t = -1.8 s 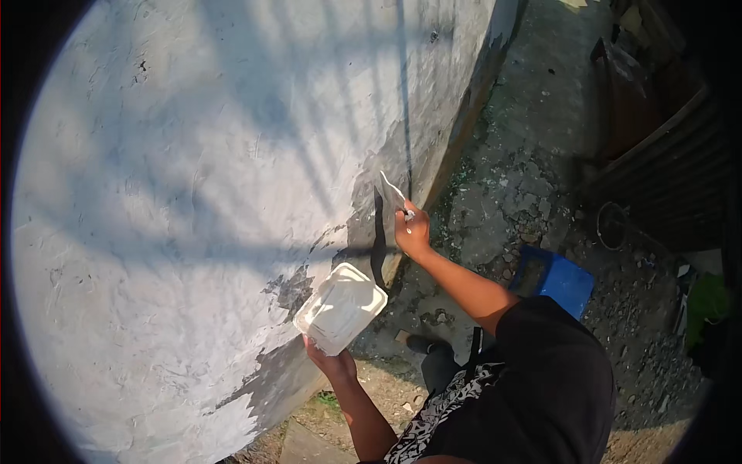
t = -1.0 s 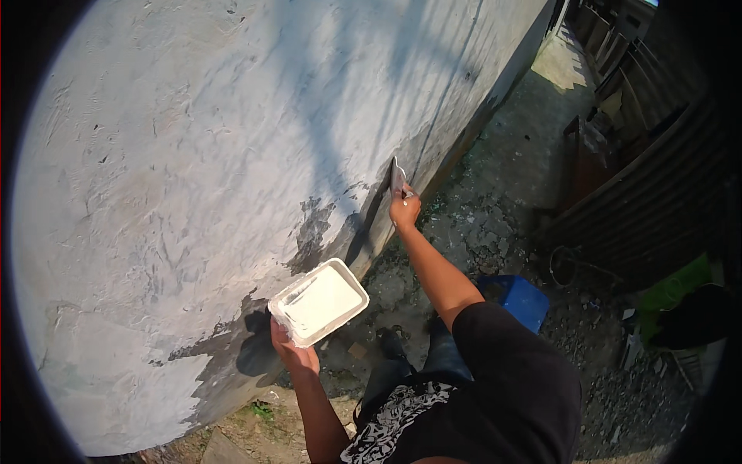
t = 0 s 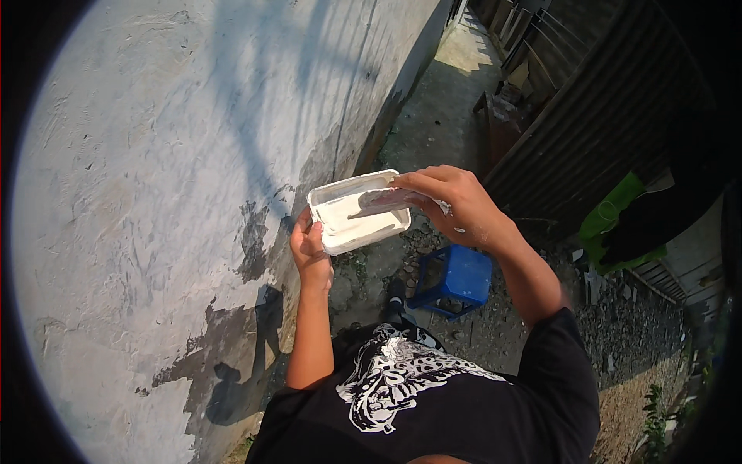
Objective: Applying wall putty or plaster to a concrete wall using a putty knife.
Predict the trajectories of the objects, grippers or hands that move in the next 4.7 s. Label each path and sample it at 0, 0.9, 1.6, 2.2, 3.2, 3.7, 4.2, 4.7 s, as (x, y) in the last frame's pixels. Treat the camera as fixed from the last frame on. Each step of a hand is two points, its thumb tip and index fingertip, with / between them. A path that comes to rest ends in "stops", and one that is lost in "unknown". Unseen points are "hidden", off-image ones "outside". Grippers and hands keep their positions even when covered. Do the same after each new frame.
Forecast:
white rectangular plastic putty tub: (359, 212) (316, 244) (318, 270) (306, 321) (223, 358) (236, 358) (232, 361) (216, 372)
wide pink putty-stained scraper: (386, 201) (316, 250) (371, 241) (366, 242) (271, 239) (248, 284) (274, 207) (258, 253)
left hand: (318, 221)/(317, 205) (280, 262)/(284, 245) (280, 292)/(285, 275) (273, 350)/(269, 330) (198, 391)/(198, 370) (217, 398)/(216, 382) (214, 404)/(213, 384) (201, 415)/(199, 394)
right hand: (419, 199)/(400, 184) (347, 246)/(329, 235) (379, 236)/(370, 226) (375, 237)/(368, 229) (279, 256)/(274, 246) (271, 285)/(257, 272) (272, 230)/(271, 217) (275, 267)/(267, 253)

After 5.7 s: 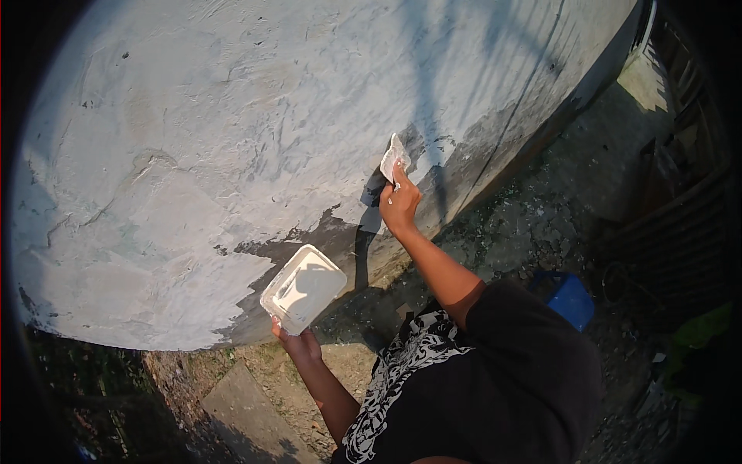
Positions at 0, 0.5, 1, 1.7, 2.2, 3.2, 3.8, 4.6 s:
white rectangular plastic putty tub: (303, 289) (303, 277) (305, 286) (326, 281) (335, 258) (356, 264) (375, 261) (363, 246)
wide pink putty-stained scraper: (394, 159) (407, 174) (379, 188) (393, 174) (355, 232) (364, 240) (453, 234) (465, 153)
left hand: (270, 320)/(279, 302) (265, 307)/(274, 290) (271, 314)/(278, 299) (289, 309)/(298, 294) (297, 283)/(299, 266) (316, 283)/(321, 264) (331, 279)/(339, 260) (319, 273)/(326, 262)
right hand: (390, 186)/(395, 163) (411, 195)/(410, 180) (387, 207)/(389, 185) (395, 194)/(397, 181) (390, 230)/(371, 216) (391, 246)/(374, 232) (462, 236)/(459, 220) (455, 167)/(456, 164)

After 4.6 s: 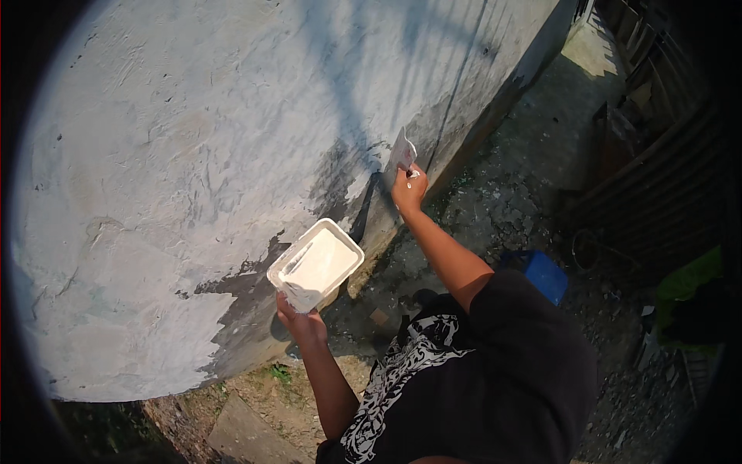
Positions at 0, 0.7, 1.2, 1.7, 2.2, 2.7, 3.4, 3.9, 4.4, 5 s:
white rectangular plastic putty tub: (315, 264) (316, 267) (312, 270) (308, 276) (312, 279) (318, 271) (322, 261) (306, 285) (300, 307) (294, 320)
wide pink putty-stained scraper: (402, 154) (405, 149) (382, 178) (357, 185) (400, 151) (405, 167) (414, 158) (361, 184) (379, 151) (400, 152)
left hand: (277, 298)/(283, 286) (285, 300)/(289, 288) (282, 303)/(287, 287) (280, 308)/(284, 294) (285, 313)/(289, 297) (290, 302)/(295, 288) (291, 292)/(297, 278) (281, 322)/(283, 304) (279, 347)/(280, 328) (277, 356)/(277, 340)
right hand: (394, 171)/(395, 168) (405, 166)/(405, 156) (391, 195)/(386, 182) (366, 202)/(363, 183) (397, 169)/(400, 152) (406, 184)/(406, 170) (416, 171)/(416, 163) (370, 202)/(364, 184) (380, 174)/(378, 157) (404, 168)/(404, 157)

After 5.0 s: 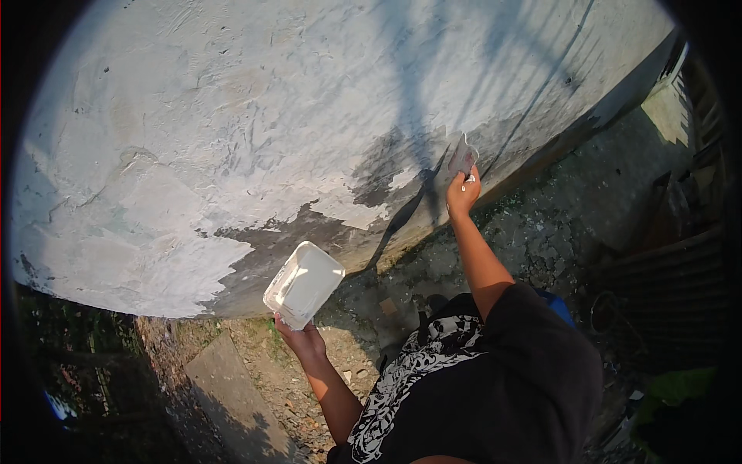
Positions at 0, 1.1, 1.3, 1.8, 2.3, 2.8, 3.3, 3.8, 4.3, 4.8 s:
white rectangular plastic putty tub: (304, 285) (292, 296) (274, 304) (263, 310) (264, 326) (257, 333) (254, 333) (252, 334) (251, 335) (247, 339)
wide pink putty-stained scraper: (461, 158) (344, 202) (298, 225) (224, 331) (232, 352) (223, 355) (222, 356) (225, 353) (229, 353) (237, 315)
left hand: (275, 314)/(281, 298) (267, 327)/(268, 311) (257, 339)/(261, 320) (241, 332)/(240, 316) (245, 342)/(242, 326) (242, 349)/(236, 331) (238, 348)/(230, 330) (235, 349)/(227, 329) (233, 348)/(226, 332) (229, 353)/(222, 336)
right hand: (460, 175)/(464, 163) (356, 205)/(351, 190) (307, 229)/(301, 210) (247, 326)/(228, 326) (254, 357)/(233, 354) (239, 357)/(223, 352) (241, 358)/(222, 355) (246, 356)/(224, 354) (251, 360)/(233, 355) (243, 325)/(249, 315)

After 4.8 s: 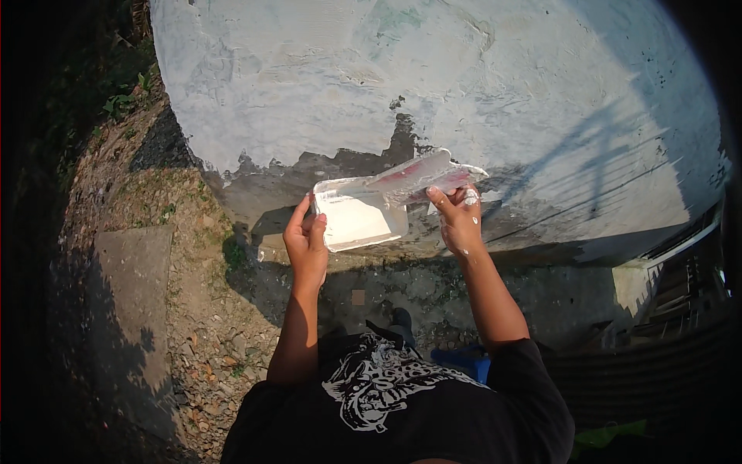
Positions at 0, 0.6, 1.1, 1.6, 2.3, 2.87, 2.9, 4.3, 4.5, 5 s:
white rectangular plastic putty tub: (361, 213) (371, 217) (374, 218) (364, 207) (361, 207) (357, 212) (355, 212) (353, 196) (350, 199) (349, 208)
wide pink putty-stained scraper: (427, 179) (422, 174) (432, 185) (422, 202) (418, 206) (391, 230) (386, 235) (396, 187) (383, 185) (378, 200)
left hand: (322, 215)/(313, 196) (323, 218)/(321, 198) (327, 213)/(328, 195) (318, 207)/(320, 191) (317, 209)/(320, 199) (311, 211)/(322, 207) (308, 210)/(319, 206) (320, 207)/(306, 183) (321, 210)/(305, 189) (319, 220)/(304, 204)
right hand: (428, 189)/(439, 186) (426, 187)/(428, 181) (435, 201)/(436, 197) (430, 213)/(430, 209) (419, 217)/(428, 208) (409, 237)/(414, 225) (402, 244)/(406, 231) (417, 190)/(419, 179) (389, 190)/(393, 185) (392, 194)/(386, 190)

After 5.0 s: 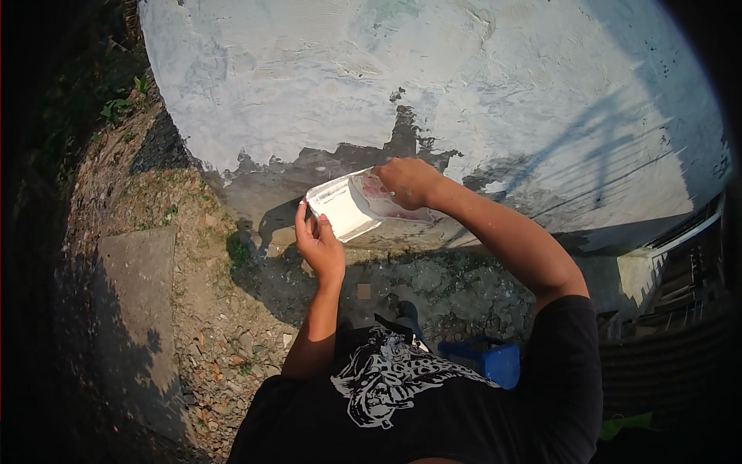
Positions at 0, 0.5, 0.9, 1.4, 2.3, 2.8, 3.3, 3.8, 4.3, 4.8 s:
white rectangular plastic putty tub: (351, 204) (356, 210) (359, 216) (367, 213) (385, 197) (386, 178) (400, 173) (391, 188) (419, 188) (397, 183)
wide pink putty-stained scraper: (380, 195) (387, 211) (384, 222) (414, 232) (471, 195) (433, 197) (479, 211) (477, 205) (455, 204) (459, 188)
left hand: (321, 217)/(305, 201) (330, 220)/(313, 203) (336, 223)/(318, 206) (338, 224)/(326, 206) (357, 187)/(349, 177) (359, 168)/(354, 163) (374, 162)/(368, 155) (366, 171)/(362, 167) (400, 167)/(396, 165) (373, 167)/(373, 163)
right hand: (394, 189)/(388, 185) (391, 201)/(389, 190) (384, 210)/(382, 204) (424, 231)/(415, 219) (461, 196)/(464, 197) (436, 206)/(435, 203) (480, 215)/(481, 214) (464, 207)/(476, 206) (454, 214)/(457, 208) (453, 198)/(461, 189)

